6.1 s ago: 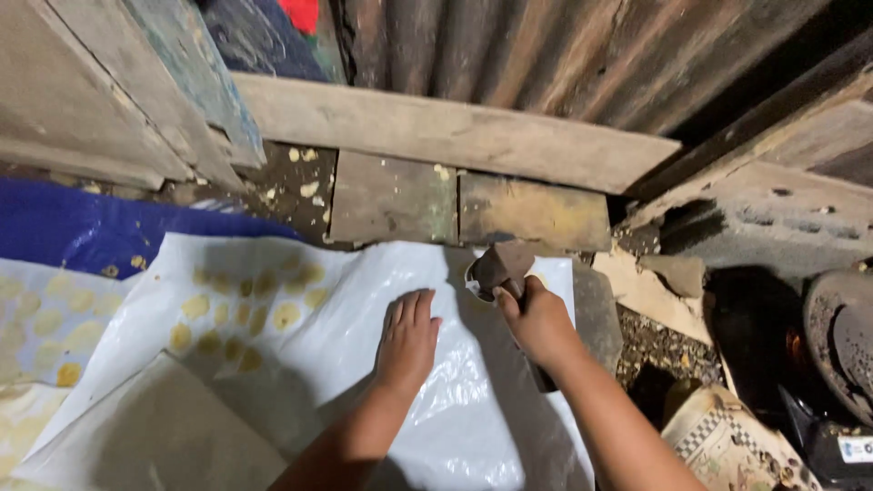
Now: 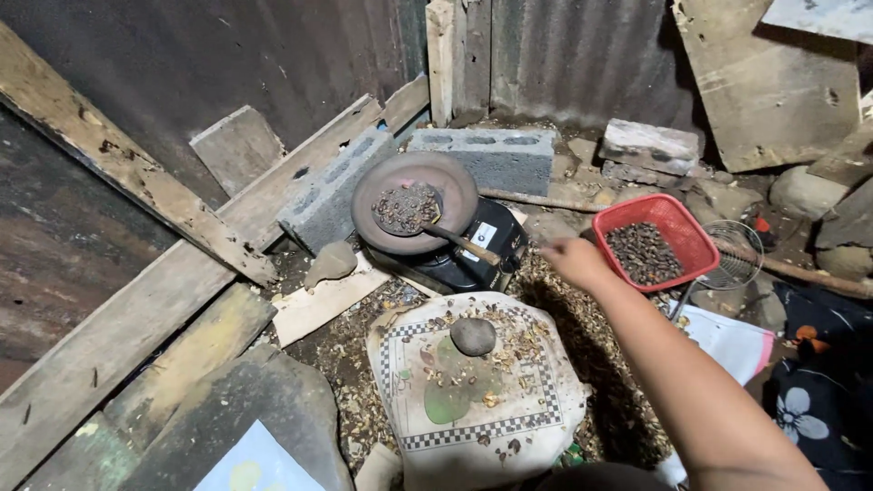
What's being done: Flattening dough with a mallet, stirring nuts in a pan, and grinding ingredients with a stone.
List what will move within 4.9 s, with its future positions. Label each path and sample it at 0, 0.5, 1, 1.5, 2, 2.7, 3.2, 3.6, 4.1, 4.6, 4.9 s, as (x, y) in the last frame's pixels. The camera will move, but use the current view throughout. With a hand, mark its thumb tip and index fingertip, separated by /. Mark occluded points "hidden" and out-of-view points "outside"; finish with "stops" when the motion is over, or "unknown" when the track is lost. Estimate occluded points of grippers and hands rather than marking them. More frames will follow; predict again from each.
wire spider strainer: (712, 267) (714, 285) (755, 229) (340, 138) (297, 202) (393, 231) (401, 231) (405, 236) (397, 240) (422, 231) (427, 230)
perforated ladle with wooden handle: (424, 224) (424, 224) (424, 224) (424, 224) (424, 218) (447, 193) (436, 180) (510, 138) (661, 216) stops
right hand: (546, 254)/(551, 257) (655, 363)/(674, 367) (699, 297)/(694, 301) (400, 291)/(400, 292) (481, 243)/(475, 250) (509, 229)/(501, 218) (488, 239)/(483, 223) (560, 241)/(561, 210) (561, 270)/(559, 263) (469, 279)/(463, 270) (497, 273)/(487, 262)

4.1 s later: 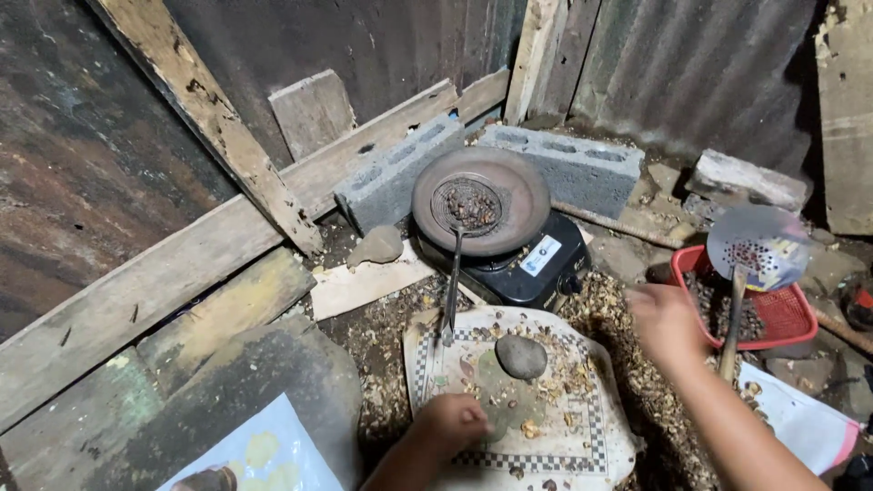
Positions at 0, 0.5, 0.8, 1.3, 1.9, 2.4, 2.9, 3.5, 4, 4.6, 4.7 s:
wire spider strainer: (460, 232) (488, 228) (494, 228) (500, 213) (501, 226) stops
round grey stone: (520, 356) (520, 356) (520, 356) (520, 356) (520, 356) (520, 356) (520, 356) (567, 368) (514, 399) (525, 383) (525, 386)
left hand: (485, 419)/(477, 428) (500, 407)/(493, 415) (472, 390)/(474, 371) (491, 406)/(490, 407) (452, 366)/(444, 338) (434, 359)/(427, 332) (421, 310)/(441, 298) (490, 396)/(491, 381) (489, 396)/(487, 381) (484, 381)/(482, 381) (477, 379)/(481, 378)
right hand: (633, 298)/(630, 291) (531, 288)/(523, 277) (562, 288)/(552, 273) (576, 281)/(565, 263) (491, 208)/(496, 204) (473, 216)/(480, 213) (462, 263)/(462, 272) (565, 375)/(562, 351) (517, 412)/(509, 381) (530, 400)/(523, 370) (531, 399)/(523, 367)

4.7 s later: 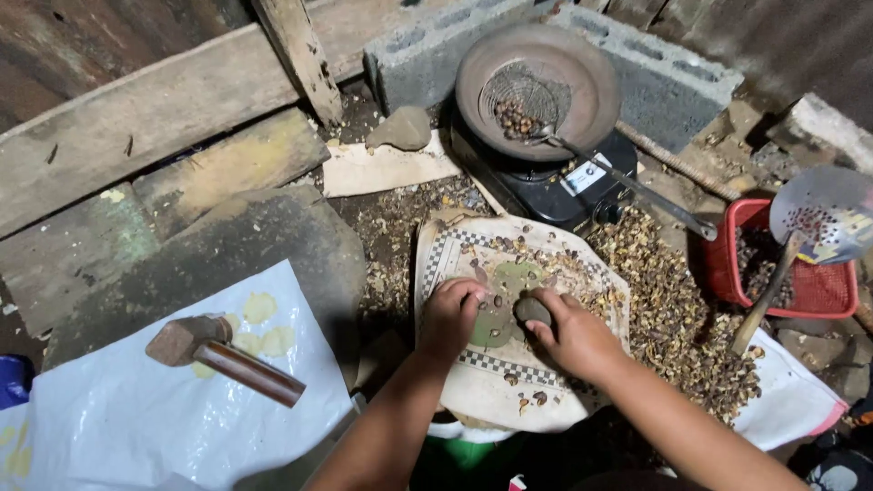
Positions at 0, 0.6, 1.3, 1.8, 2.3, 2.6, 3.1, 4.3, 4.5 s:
round grey stone: (533, 312) (507, 336) (495, 281) (526, 293) (499, 305) (499, 288) (500, 309) (491, 281) (517, 299)
left hand: (480, 296)/(484, 295) (502, 364)/(469, 288) (461, 296)/(459, 297) (498, 321)/(483, 293) (486, 323)/(479, 291) (475, 310)/(481, 296) (482, 318)/(479, 301) (480, 317)/(472, 311) (492, 310)/(483, 305)
right hand: (534, 326)/(532, 293) (509, 353)/(505, 321) (496, 307)/(490, 279) (529, 311)/(532, 281) (503, 318)/(497, 289) (500, 313)/(498, 285) (507, 321)/(502, 290) (495, 300)/(489, 275) (522, 322)/(517, 295)

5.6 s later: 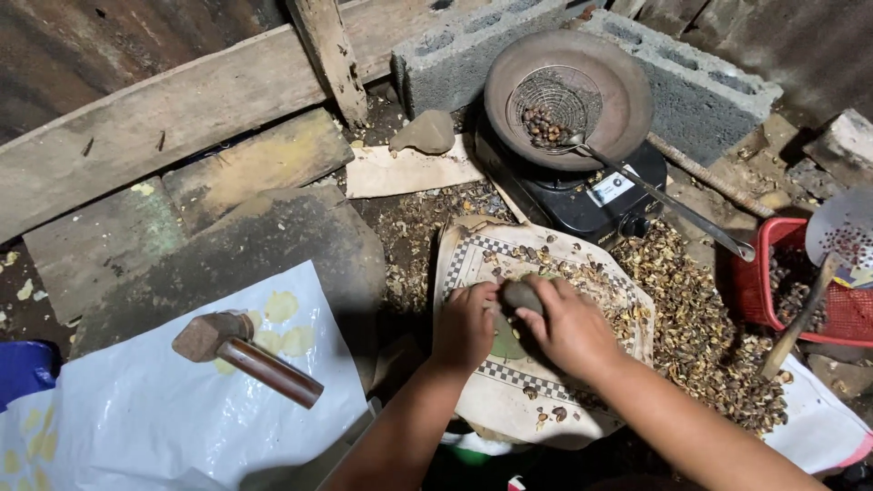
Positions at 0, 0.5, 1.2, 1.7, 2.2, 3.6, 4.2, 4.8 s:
round grey stone: (522, 297) (510, 291) (508, 281) (509, 289) (498, 277) (547, 284) (527, 293) (523, 284)
left hand: (491, 309)/(494, 287) (479, 308)/(486, 299) (486, 317)/(486, 298) (479, 303)/(483, 276) (469, 316)/(473, 282) (511, 304)/(506, 293) (493, 300)/(499, 291) (507, 325)/(493, 289)
right hand: (523, 314)/(523, 281) (512, 315)/(509, 287) (512, 299)/(514, 273) (511, 306)/(513, 277) (501, 294)/(501, 266) (549, 302)/(554, 272) (531, 307)/(534, 279) (526, 292)/(527, 266)

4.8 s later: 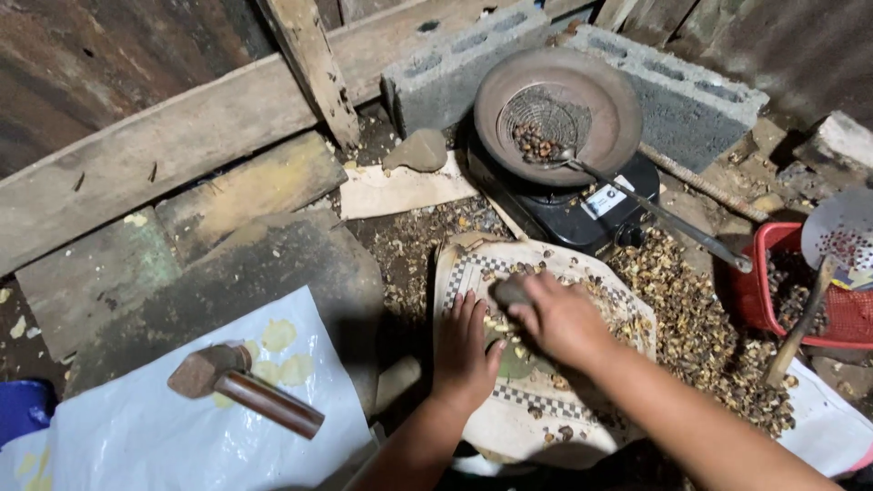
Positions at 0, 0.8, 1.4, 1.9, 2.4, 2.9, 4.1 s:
round grey stone: (513, 293) (526, 277) (540, 283) (541, 293) (517, 287) (550, 275) (566, 290)
left hand: (499, 336)/(483, 299) (495, 351)/(478, 313) (490, 343)/(484, 312) (502, 301)/(511, 295) (495, 312)/(498, 283) (463, 314)/(470, 300) (516, 360)/(519, 343)
right hand: (516, 302)/(517, 275) (524, 287)/(540, 280) (538, 290)/(547, 272) (545, 307)/(548, 281) (519, 302)/(525, 280) (553, 303)/(544, 273) (534, 354)/(530, 353)

